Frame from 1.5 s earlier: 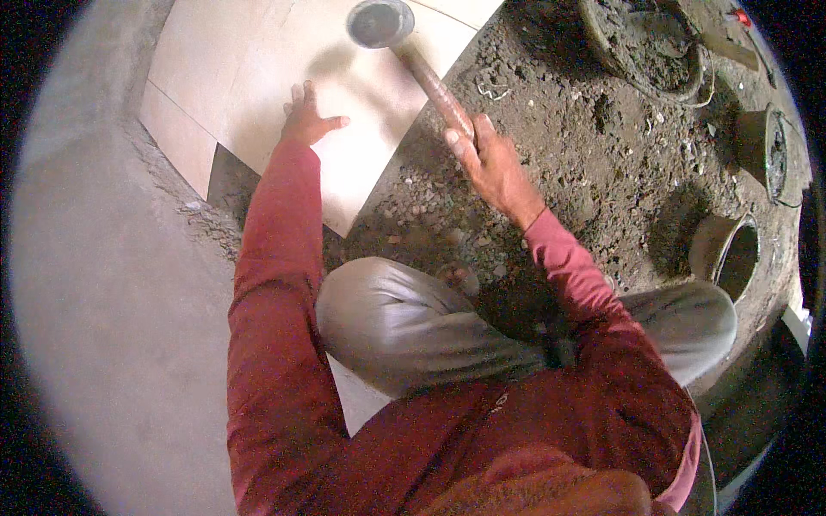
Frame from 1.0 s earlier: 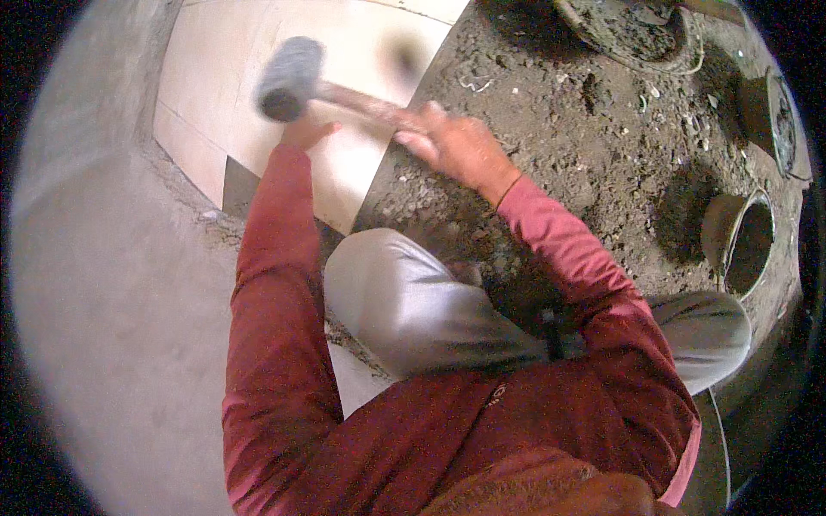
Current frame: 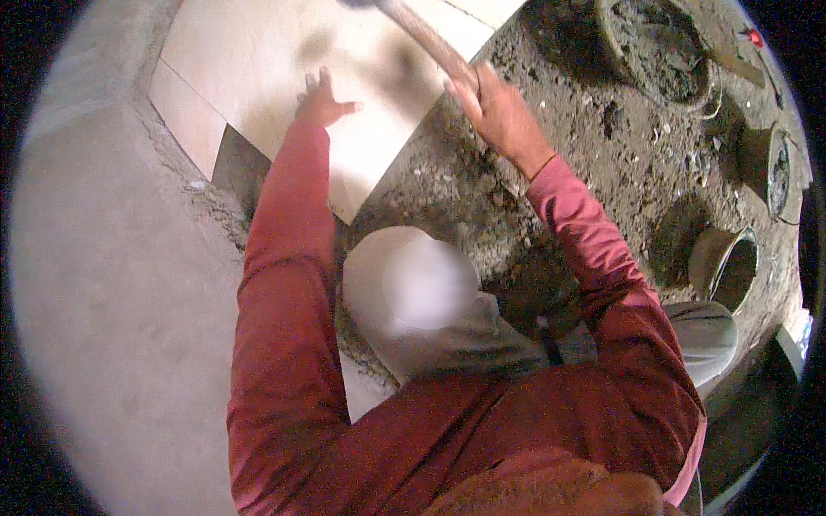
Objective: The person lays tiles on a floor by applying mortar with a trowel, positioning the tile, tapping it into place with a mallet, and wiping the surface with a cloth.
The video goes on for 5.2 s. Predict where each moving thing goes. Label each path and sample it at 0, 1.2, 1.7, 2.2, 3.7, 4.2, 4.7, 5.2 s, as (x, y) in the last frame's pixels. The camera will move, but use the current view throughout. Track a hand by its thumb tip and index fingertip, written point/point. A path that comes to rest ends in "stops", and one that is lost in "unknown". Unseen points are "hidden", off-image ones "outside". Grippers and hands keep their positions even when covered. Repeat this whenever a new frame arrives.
rubber mallet with wooden handle: (410, 22) outside outside hidden (233, 99) (227, 90) (224, 75) (230, 81)
left hand: (361, 108)/(320, 68) (330, 83)/(290, 67) (329, 83)/(286, 67) (329, 82)/(288, 65) (330, 70)/(304, 73) (328, 68)/(297, 70) (337, 70)/(299, 70) (327, 66)/(296, 67)
right hand: (451, 90)/(475, 87) outside (337, 2)/outside outside (251, 88)/(247, 71) (256, 79)/(255, 62) (229, 88)/(236, 68) (238, 87)/(241, 69)

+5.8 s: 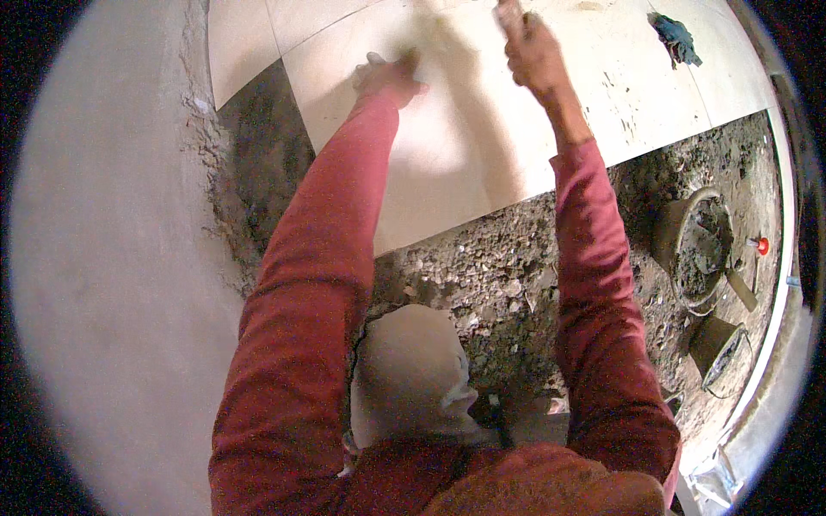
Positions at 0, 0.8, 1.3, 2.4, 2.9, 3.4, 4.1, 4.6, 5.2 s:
rubber mallet with wooden handle: (507, 8) outside (489, 1) (581, 91) (586, 122) (626, 136) outside (508, 5) (562, 1)
left hand: (422, 84)/(404, 50) (412, 90)/(405, 51) (411, 90)/(402, 48) (431, 108)/(421, 78) (452, 134)/(442, 108) (462, 132)/(445, 100) (422, 63)/(380, 22) (406, 45)/(364, 5) (406, 47)/(363, 8)
right hand: (502, 26)/(512, 45) (486, 13)/(502, 13) (487, 28)/(500, 36) (566, 183)/(573, 180) (579, 200)/(584, 199) (626, 183)/(624, 186) (584, 20)/(591, 33) (497, 14)/(517, 18) outside

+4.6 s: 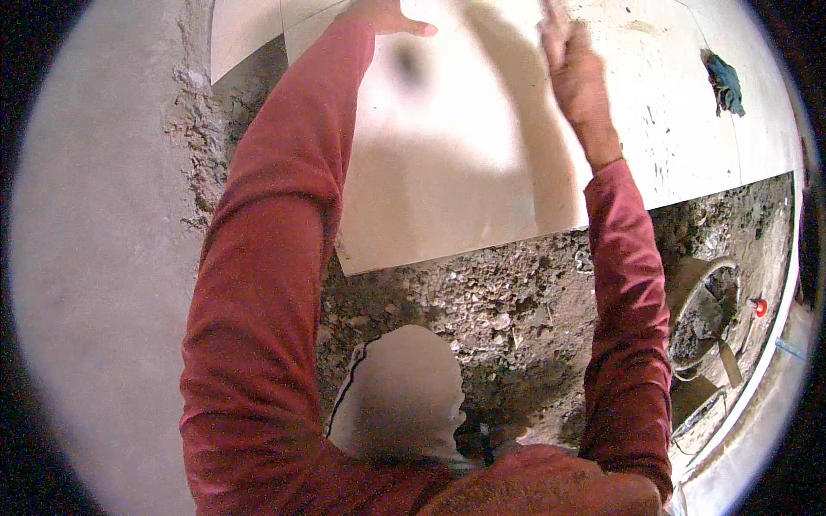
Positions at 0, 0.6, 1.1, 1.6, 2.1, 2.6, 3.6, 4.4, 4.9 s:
rubber mallet with wooden handle: (555, 9) (619, 17) (578, 13) (598, 8) (583, 14) (537, 51) (608, 148) (569, 125) (607, 219)
left hand: (427, 33)/outside (427, 35)/outside (428, 34)/outside (429, 39)/outside (425, 37)/outside (428, 83)/(414, 51) (419, 93)/(415, 71) (421, 83)/(411, 55) (429, 79)/(411, 46)
right hand: (540, 17)/(562, 26) (603, 4)/(618, 14) (576, 22)/(591, 43) (587, 17)/(606, 37) (577, 35)/(591, 55) (541, 169)/(559, 172) (576, 223)/(592, 227) (556, 198)/(568, 205) (569, 265)/(579, 261)

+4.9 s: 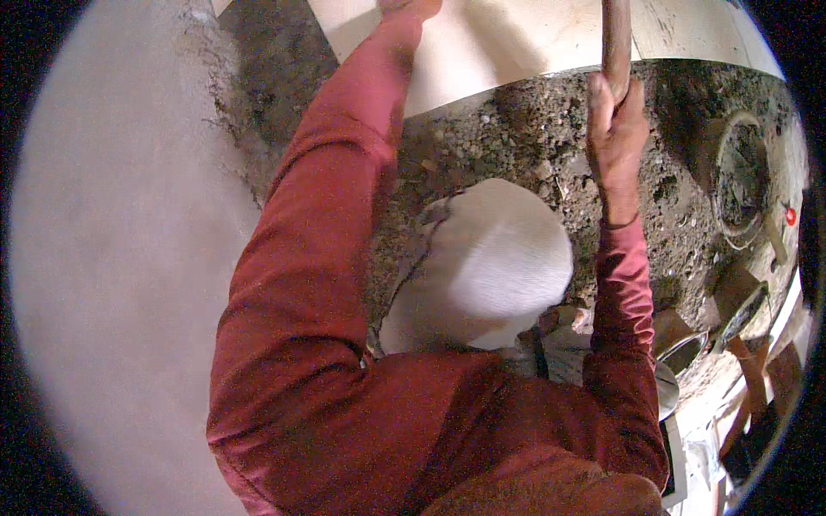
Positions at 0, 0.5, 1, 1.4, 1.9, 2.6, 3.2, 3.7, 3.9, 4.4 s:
rubber mallet with wooden handle: (617, 32) (568, 21) (457, 74) outside outside outside outside outside (631, 67) (647, 107)
left hand: outside (374, 17)/outside (364, 26)/outside (389, 7)/outside (389, 8)/outside (381, 9)/outside (375, 9)/outside (368, 4)/outside outside outside
right hand: (595, 72)/(605, 81) (570, 121)/(582, 113) (484, 125)/(502, 119) (501, 21)/(516, 32) outside outside outside outside (606, 122)/(597, 126) (618, 133)/(600, 141)

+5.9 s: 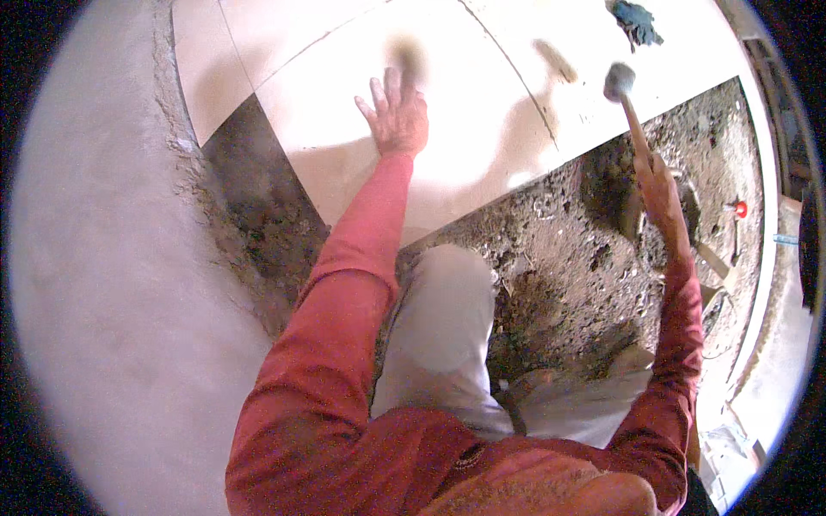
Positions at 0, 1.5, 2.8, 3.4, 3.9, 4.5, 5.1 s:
rubber mallet with wooden handle: (629, 111) (560, 25) stops
dark blue-green cloth: (635, 22) outside hidden (525, 95) (552, 7) (346, 37) outside
left hand: (419, 99)/(407, 72) (431, 84)/(389, 68) (428, 82)/(389, 69) (424, 78)/(386, 66) (427, 76)/(389, 64) stops
right hand: (635, 162)/(638, 156) outside outside (549, 125)/(536, 100) outside (284, 79)/(285, 74) outside

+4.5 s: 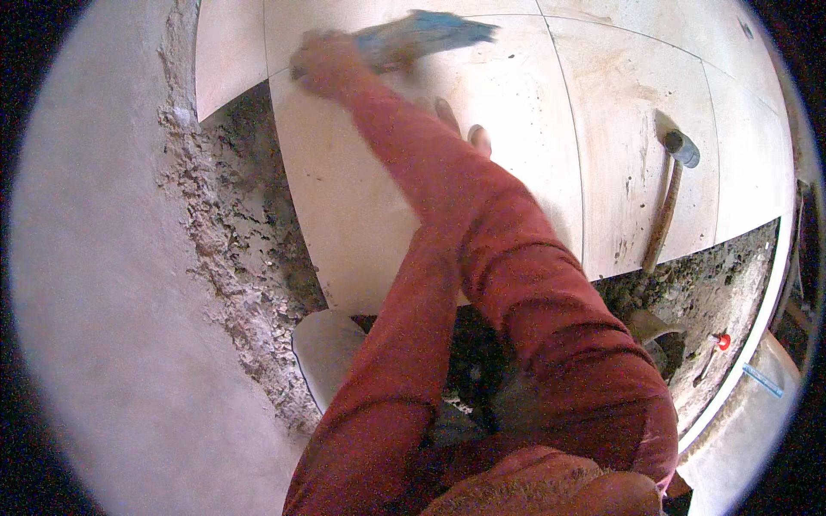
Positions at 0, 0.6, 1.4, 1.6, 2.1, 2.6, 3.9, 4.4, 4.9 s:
dark blue-green cloth: (400, 41) (621, 52) (239, 95) (298, 60) (556, 14) (286, 57) (578, 158) (646, 221) (499, 64)
left hand: (483, 142)/(446, 108) (483, 137)/(441, 105) (482, 135)/(440, 100) (480, 142)/(444, 109) (486, 134)/(446, 104) (483, 140)/(442, 107) (478, 134)/(440, 102) (469, 124)/(442, 96) (441, 128)/(414, 103)
right hand: (309, 70)/(314, 63) (610, 20)/(605, 16) (236, 106)/(219, 106) (298, 55)/(297, 48) (567, 20)/outside (269, 81)/(267, 73) (586, 174)/(587, 148) (658, 203)/(651, 178) (492, 100)/(495, 71)

